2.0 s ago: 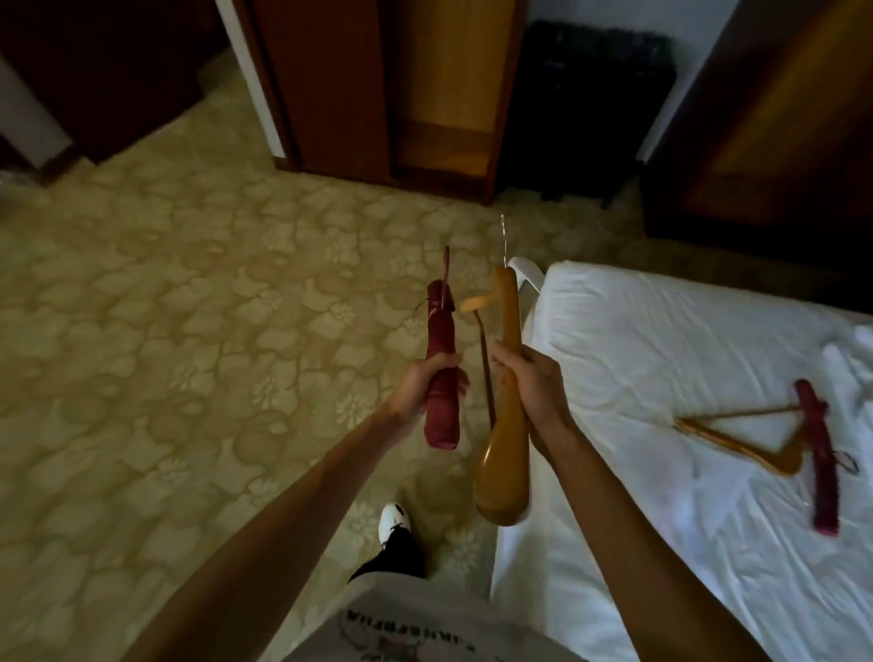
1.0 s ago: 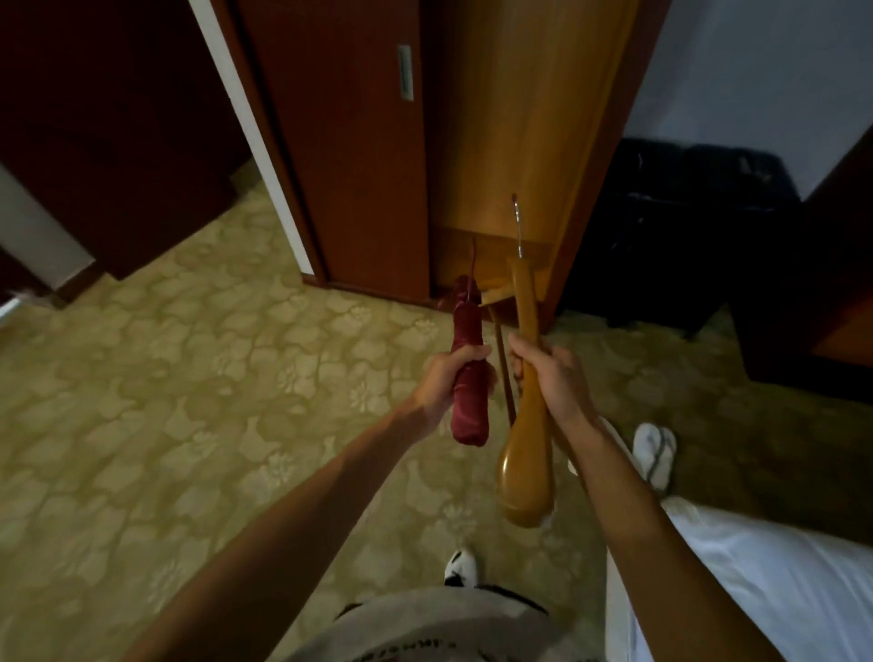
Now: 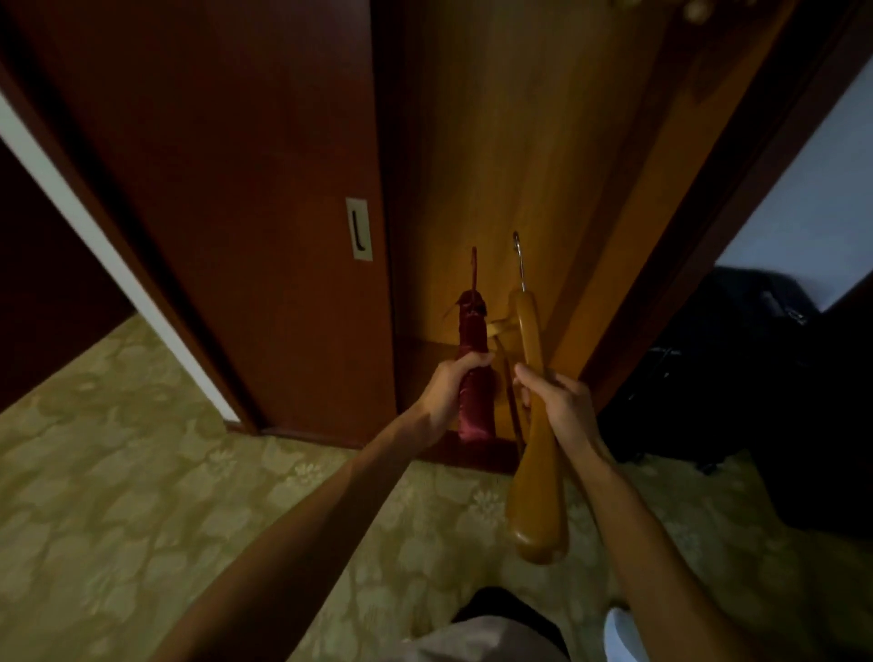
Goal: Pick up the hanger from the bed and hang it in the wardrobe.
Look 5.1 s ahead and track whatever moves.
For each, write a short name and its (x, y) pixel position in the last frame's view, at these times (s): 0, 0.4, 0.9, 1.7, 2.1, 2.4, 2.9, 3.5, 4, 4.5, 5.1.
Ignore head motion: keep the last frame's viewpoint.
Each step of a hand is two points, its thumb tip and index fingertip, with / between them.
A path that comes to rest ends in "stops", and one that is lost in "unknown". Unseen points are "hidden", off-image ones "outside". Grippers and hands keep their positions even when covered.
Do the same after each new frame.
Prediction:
red padded hanger: (473, 352) (465, 175) outside outside outside outside outside hidden hidden hidden hidden
wide-shouldered wooden hanger: (536, 403) (509, 213) (519, 13) outside outside outside outside hidden hidden hidden hidden
left hand: (498, 359)/(499, 380) (479, 166)/(485, 189) outside outside outside outside (531, 119)/(534, 121) (522, 351)/(519, 355) (493, 427)/(487, 429) (471, 609)/(464, 604) outside
right hand: (517, 366)/(517, 388) (496, 167)/(488, 177) outside outside unknown

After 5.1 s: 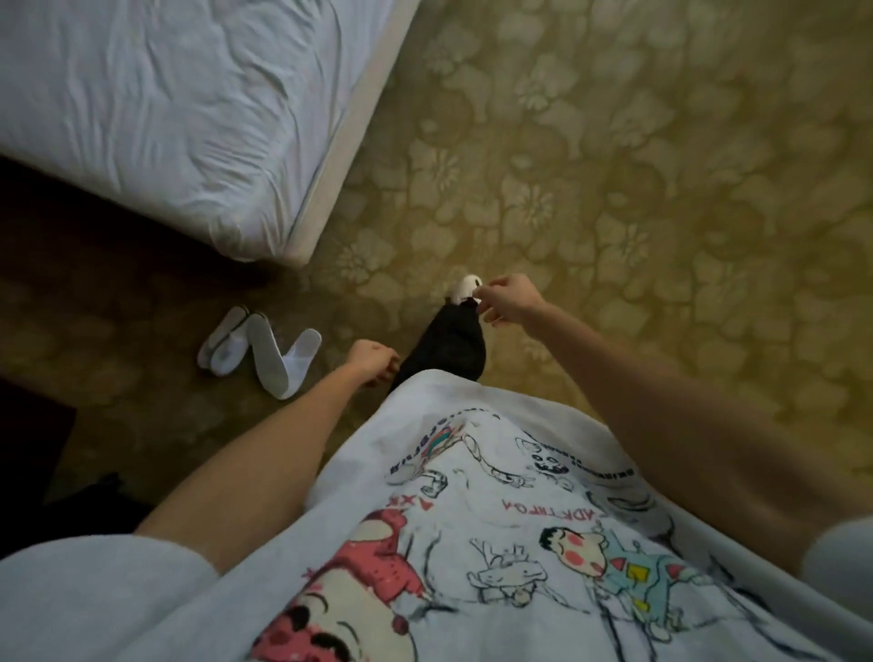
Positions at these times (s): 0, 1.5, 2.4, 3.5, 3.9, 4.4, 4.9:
left hand: (393, 356)/(398, 365) outside outside outside outside outside outside
right hand: (478, 291)/(477, 301) outside outside outside outside outside outside

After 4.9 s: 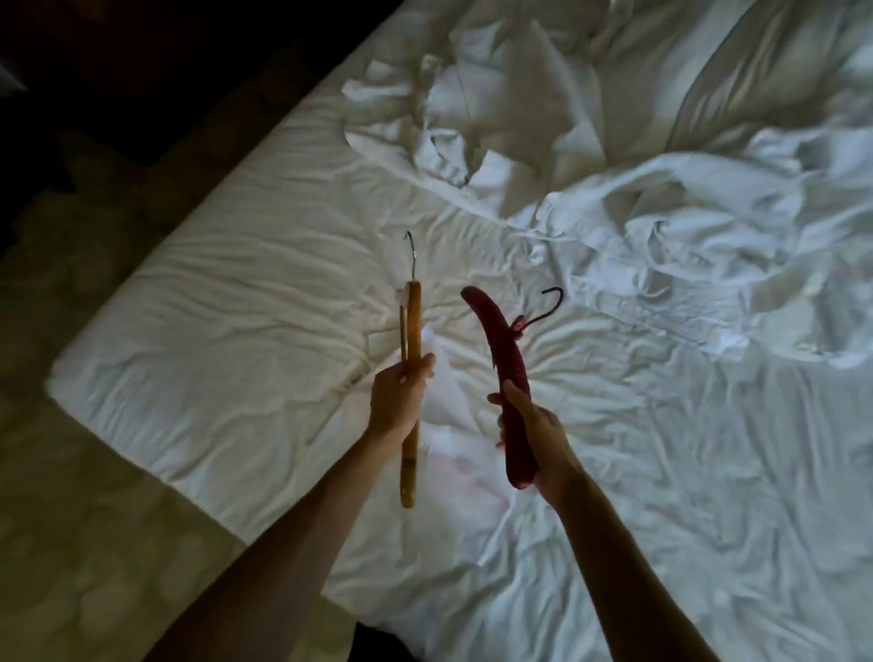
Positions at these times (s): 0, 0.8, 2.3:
red padded hanger: (509, 362) outside hidden
thin wooden hanger: (412, 369) outside hidden
left hand: (433, 354)/(436, 377) outside unknown
right hand: (503, 387)/(487, 405) outside unknown

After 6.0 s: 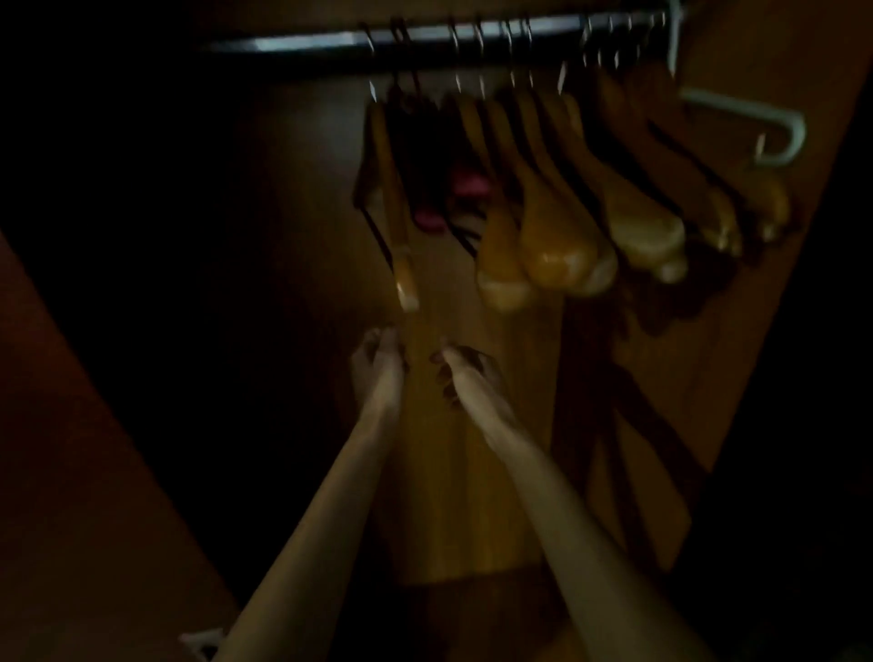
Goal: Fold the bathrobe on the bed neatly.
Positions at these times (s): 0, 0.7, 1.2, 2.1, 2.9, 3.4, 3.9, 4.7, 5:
left hand: (391, 326)/(407, 333) outside outside unknown
right hand: (446, 348)/(434, 359) outside outside unknown

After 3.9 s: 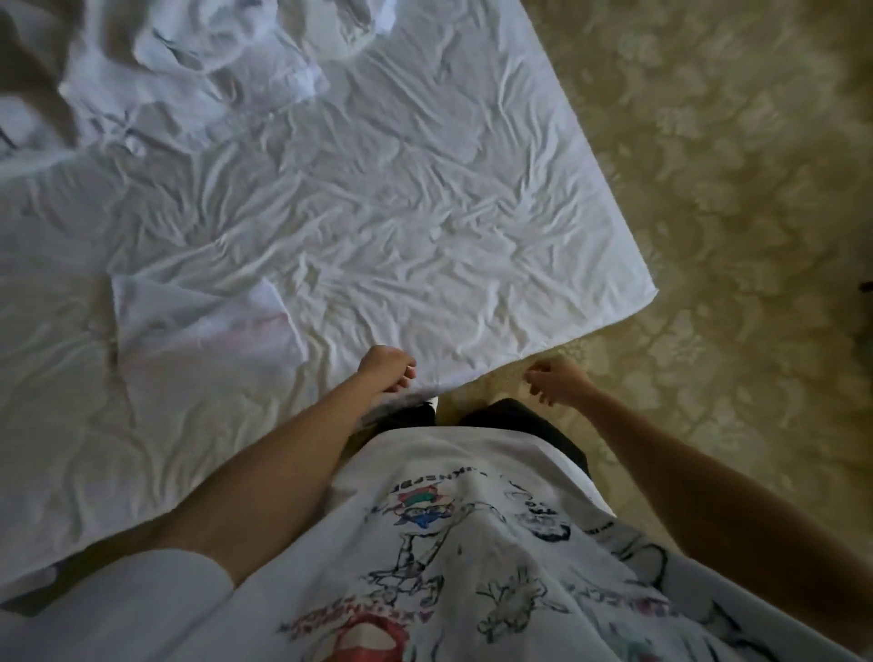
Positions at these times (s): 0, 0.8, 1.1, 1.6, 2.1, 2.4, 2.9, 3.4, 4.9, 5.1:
white bathrobe: (184, 34) (184, 34) (184, 34) (184, 34) (234, 39) (308, 111) (364, 164) (381, 193) (381, 193) (373, 174)
left hand: (409, 362)/(411, 371) (391, 137)/(399, 142) (328, 83)/(323, 78) (219, 38)/outside (272, 43)/(273, 62) (368, 132)/(369, 150) (435, 192)/(433, 211) (376, 185)/(349, 209) (316, 182)/(282, 167) (329, 178)/(299, 166)
right hand: (532, 377)/(532, 387) (458, 105)/(456, 114) (389, 41)/(386, 45) (270, 21)/outside (295, 24)/(300, 35) (391, 127)/(397, 139) (458, 185)/(462, 197) (443, 100)/(463, 73) (379, 6)/(406, 9) (369, 14)/(396, 17)

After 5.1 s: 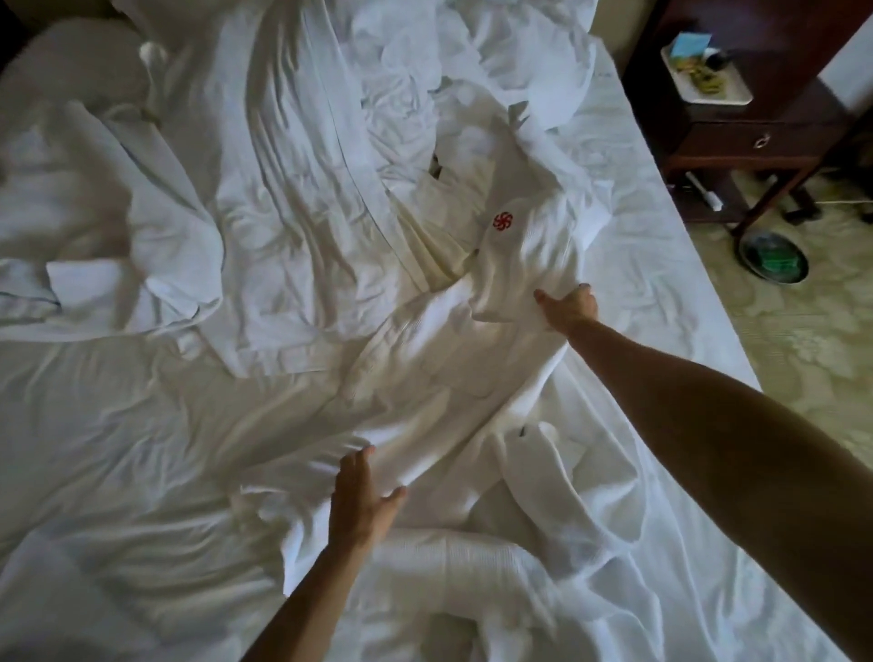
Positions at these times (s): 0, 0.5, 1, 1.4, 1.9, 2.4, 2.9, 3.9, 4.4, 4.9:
white bathrobe: (464, 403) (494, 481) (524, 568) (538, 467) (595, 302) (595, 505) (577, 509) (605, 542) (578, 524) (571, 525)
left hand: (404, 486)/(371, 447) (449, 413)/(419, 369) (590, 426)/(592, 424) (511, 290)/(506, 295) unknown
right hand: (536, 291)/(568, 298) (610, 442)/(598, 468) outside outside unknown

